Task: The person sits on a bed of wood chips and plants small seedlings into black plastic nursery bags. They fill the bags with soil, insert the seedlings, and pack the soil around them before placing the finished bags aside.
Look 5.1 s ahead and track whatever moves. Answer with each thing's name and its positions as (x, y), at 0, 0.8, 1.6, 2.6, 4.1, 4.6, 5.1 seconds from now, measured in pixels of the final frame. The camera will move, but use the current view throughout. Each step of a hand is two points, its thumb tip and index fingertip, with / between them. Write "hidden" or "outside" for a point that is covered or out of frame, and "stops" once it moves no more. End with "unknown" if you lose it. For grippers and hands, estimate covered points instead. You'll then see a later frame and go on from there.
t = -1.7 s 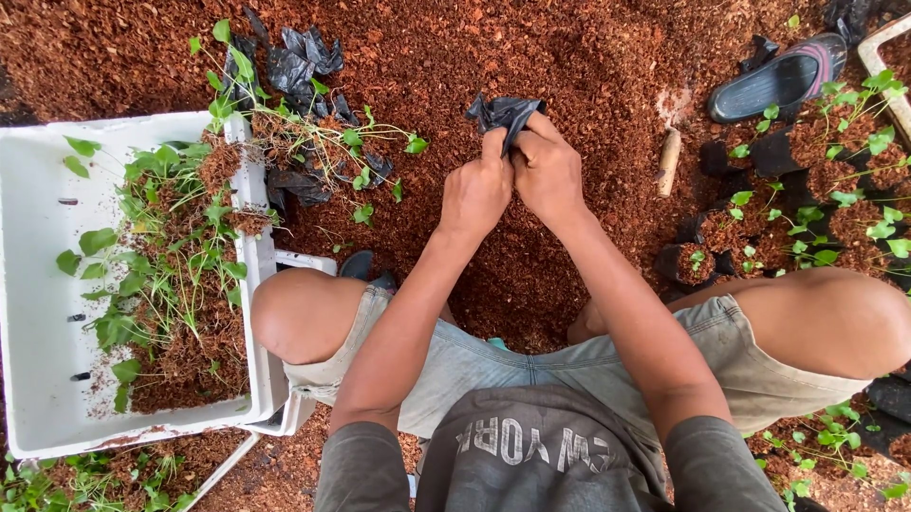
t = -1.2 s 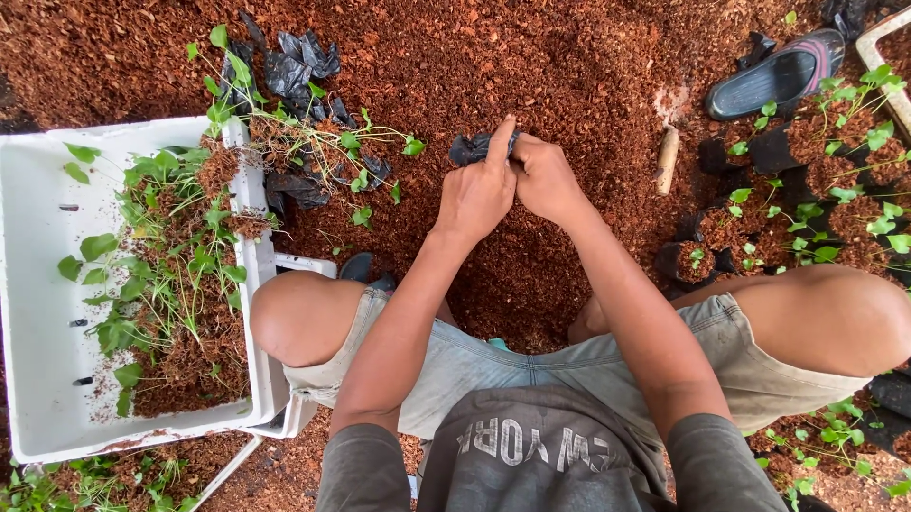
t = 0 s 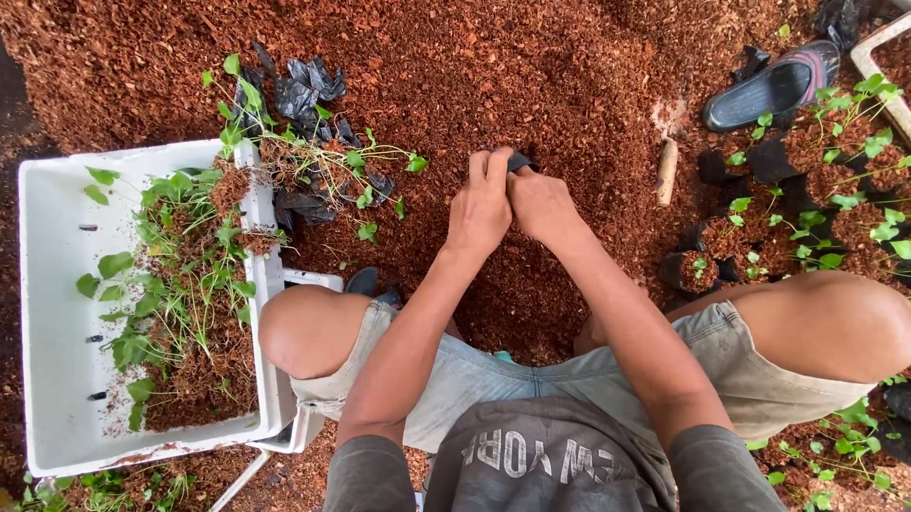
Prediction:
black plastic nursery bag: (515, 162) (451, 128) (447, 130) (505, 178) (511, 185) (504, 193) (513, 184)
left hand: (498, 192)/(509, 154) (431, 153)/(427, 120) (431, 158)/(427, 124) (498, 188)/(504, 165) (492, 198)/(500, 174) (494, 199)/(498, 166) (499, 195)/(504, 165)
right hand: (521, 198)/(515, 199) (464, 203)/(455, 191) (521, 170)/(527, 151) (523, 158)/(511, 141) (521, 173)/(517, 148) (523, 199)/(505, 191) (522, 156)/(519, 148)

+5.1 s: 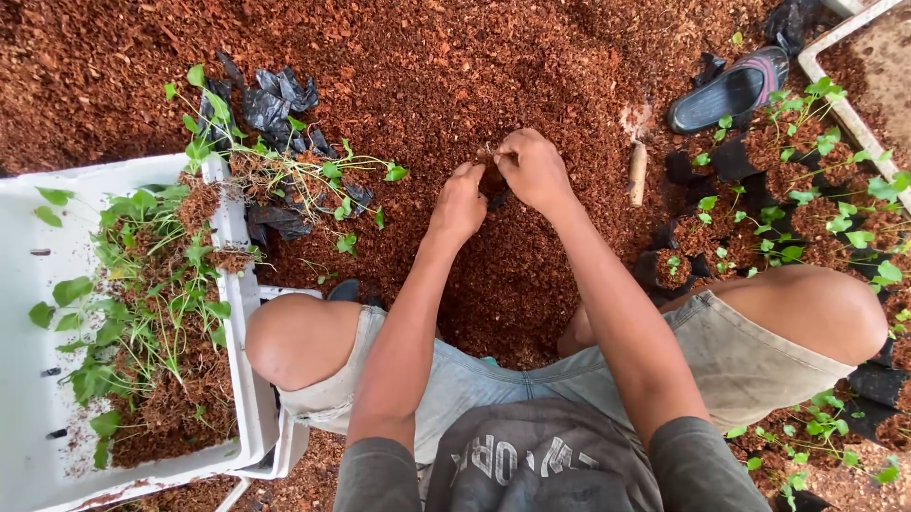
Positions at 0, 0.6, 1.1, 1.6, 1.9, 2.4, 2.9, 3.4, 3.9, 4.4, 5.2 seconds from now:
clump of brown fibre: (491, 151) (500, 164) (629, 54) hidden hidden hidden hidden hidden hidden hidden hidden
left hand: (481, 202)/(484, 172) (485, 197)/(483, 168) (476, 198)/(482, 167) (476, 192)/(484, 172) (473, 188)/(478, 166) (480, 179)/(483, 174) (482, 175)/(483, 162) (484, 185)/(487, 165) (480, 176)/(485, 168) (478, 172)/(484, 162) (474, 164)/(479, 157)
right hand: (502, 163)/(499, 155) (525, 167)/(520, 166) (625, 106)/(632, 88) (506, 201)/(488, 193) (492, 211)/(487, 195) (485, 225)/(486, 187) (497, 220)/(487, 209) (496, 217)/(485, 207) (481, 218)/(481, 198) (488, 212)/(483, 203) (483, 224)/(480, 193)

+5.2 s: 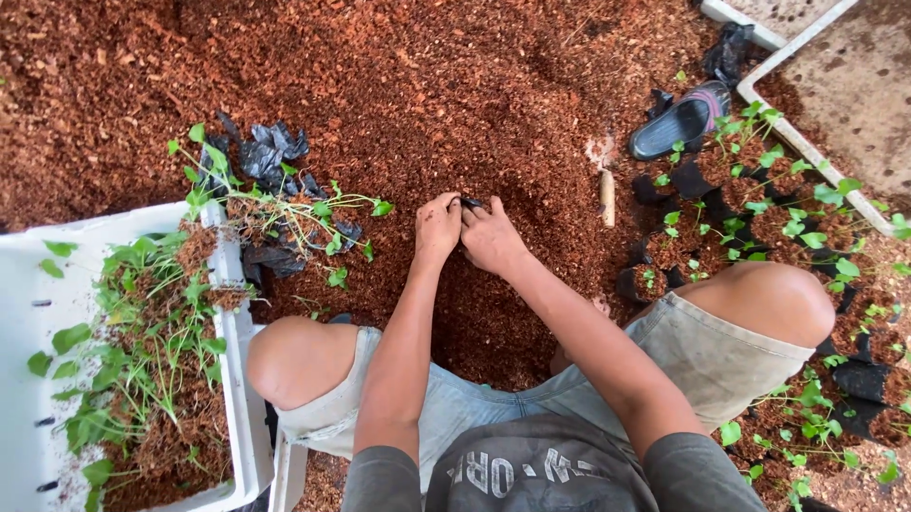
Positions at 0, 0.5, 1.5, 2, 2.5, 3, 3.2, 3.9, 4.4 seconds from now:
two-leaf seedling: (344, 201) (344, 201) (424, 167) (513, 158) (474, 143) (485, 127) (498, 133) (490, 202) (472, 207)
tangled bunch of seedlings: (288, 216) (288, 216) (365, 195) (430, 186) (405, 191) (297, 169) (297, 196) (296, 206) (296, 206)
left hand: (455, 198)/(459, 192) (445, 190)/(438, 180) (470, 200)/(460, 164) (420, 202)/(385, 161) (398, 199)/(399, 187) (276, 191)/(259, 180) (313, 202)/(281, 184) (470, 221)/(470, 207) (456, 214)/(457, 212)
right hand: (468, 252)/(463, 224) (458, 249)/(462, 230) (466, 215)/(463, 199) (481, 165)/(457, 168) (449, 149)/(422, 151) (457, 141)/(445, 131) (469, 157)/(461, 155) (470, 215)/(467, 210) (486, 218)/(482, 215)

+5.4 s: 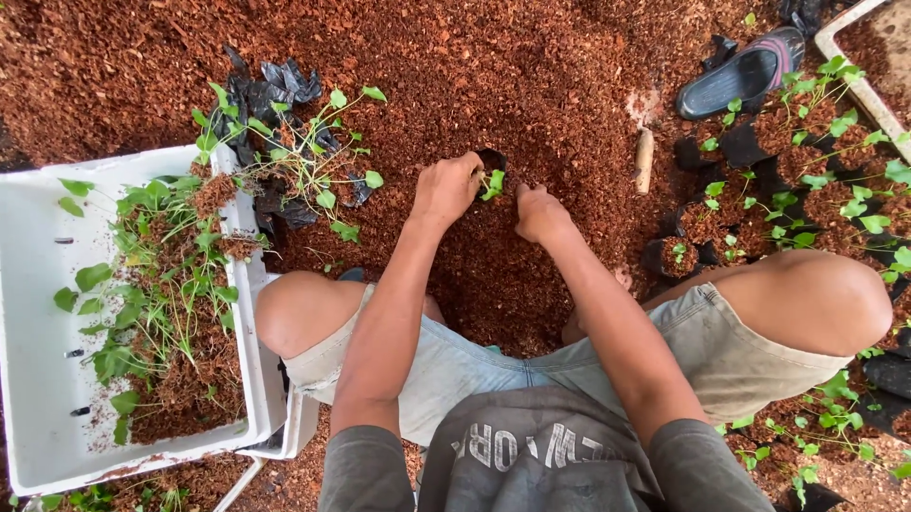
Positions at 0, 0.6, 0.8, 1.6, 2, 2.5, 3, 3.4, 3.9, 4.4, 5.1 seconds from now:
black plastic nursery bag: (490, 171) (487, 177) (484, 182) (487, 181) (484, 174) (500, 187) (493, 173) (491, 177) (488, 176) stops
two-leaf seedling: (491, 182) (486, 156) (487, 160) (495, 169) (488, 170) (525, 161) (496, 203) (487, 220) (493, 203) stops
left hand: (473, 182)/(477, 179) (475, 174)/(474, 173) (474, 175)/(475, 172) (473, 178)/(450, 151) (464, 179)/(460, 145) (502, 178)/(502, 144) (484, 182)/(490, 184) (480, 187)/(486, 191) (472, 177)/(481, 159) (478, 177)/(472, 174) (474, 187)/(484, 165)
right hand: (519, 235)/(524, 203) (495, 159)/(491, 154) (498, 165)/(493, 158) (514, 193)/(507, 148) (491, 206)/(499, 163) (491, 214)/(508, 180) (528, 180)/(523, 170) (503, 162)/(487, 142) (501, 180)/(490, 166) (499, 195)/(495, 188) (495, 181)/(488, 168)

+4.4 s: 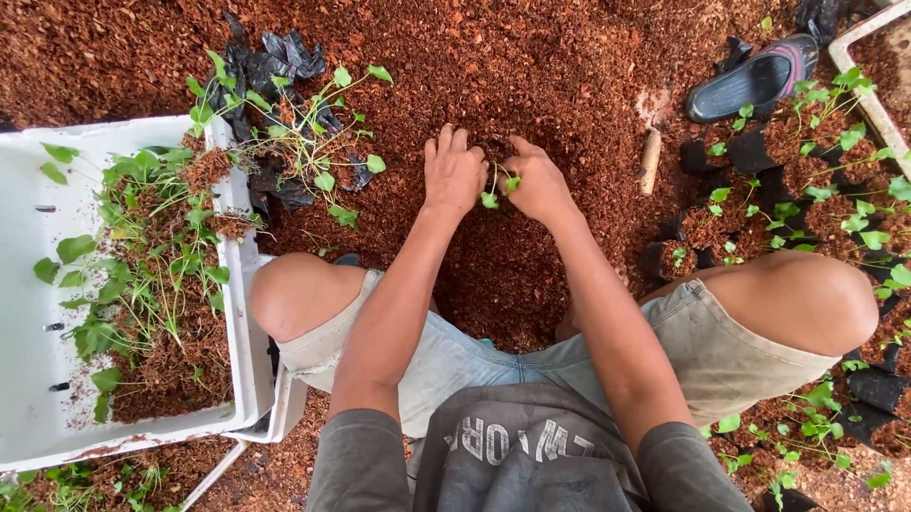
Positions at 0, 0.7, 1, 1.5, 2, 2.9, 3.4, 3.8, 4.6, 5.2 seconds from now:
two-leaf seedling: (495, 185) (497, 189) (501, 195) (489, 197) (512, 180) (506, 176) (510, 160) (511, 158) (484, 133) (499, 135)
left hand: (484, 166)/(478, 163) (480, 177)/(491, 154) (480, 156)/(482, 134) (481, 150)/(481, 151) (484, 169)/(477, 156) (482, 154)/(487, 142) (478, 160)/(476, 147) (484, 150)/(485, 153) (479, 167)/(476, 155) (491, 157)/(489, 139)
right hand: (505, 187)/(502, 179) (502, 172)/(495, 158) (505, 169)/(497, 153) (496, 174)/(487, 158) (521, 163)/(512, 126) (517, 160)/(507, 144) (518, 163)/(504, 152) (503, 167)/(497, 160) (526, 156)/(513, 141) (514, 171)/(507, 163)

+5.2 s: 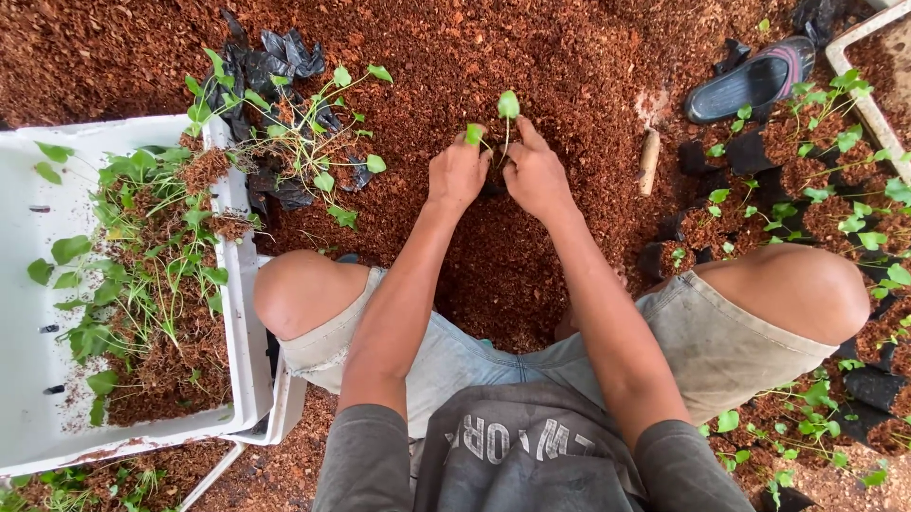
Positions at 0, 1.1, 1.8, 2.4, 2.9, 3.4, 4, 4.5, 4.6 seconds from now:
two-leaf seedling: (495, 134) (503, 135) (492, 129) (488, 129) (497, 133) (518, 140) (503, 185) (508, 150) (498, 137)
left hand: (488, 156)/(485, 138) (499, 170)/(500, 158) (490, 158)/(473, 180) (482, 179)/(488, 144) (489, 181)/(483, 131) (497, 165)/(498, 158) (481, 181)/(484, 178) (478, 172)/(482, 159) (475, 170)/(479, 146)
right hand: (511, 170)/(504, 162) (549, 193)/(548, 170) (519, 166)/(512, 147) (532, 164)/(522, 147) (499, 193)/(507, 167) (509, 208)/(515, 180) (502, 167)/(485, 150) stops

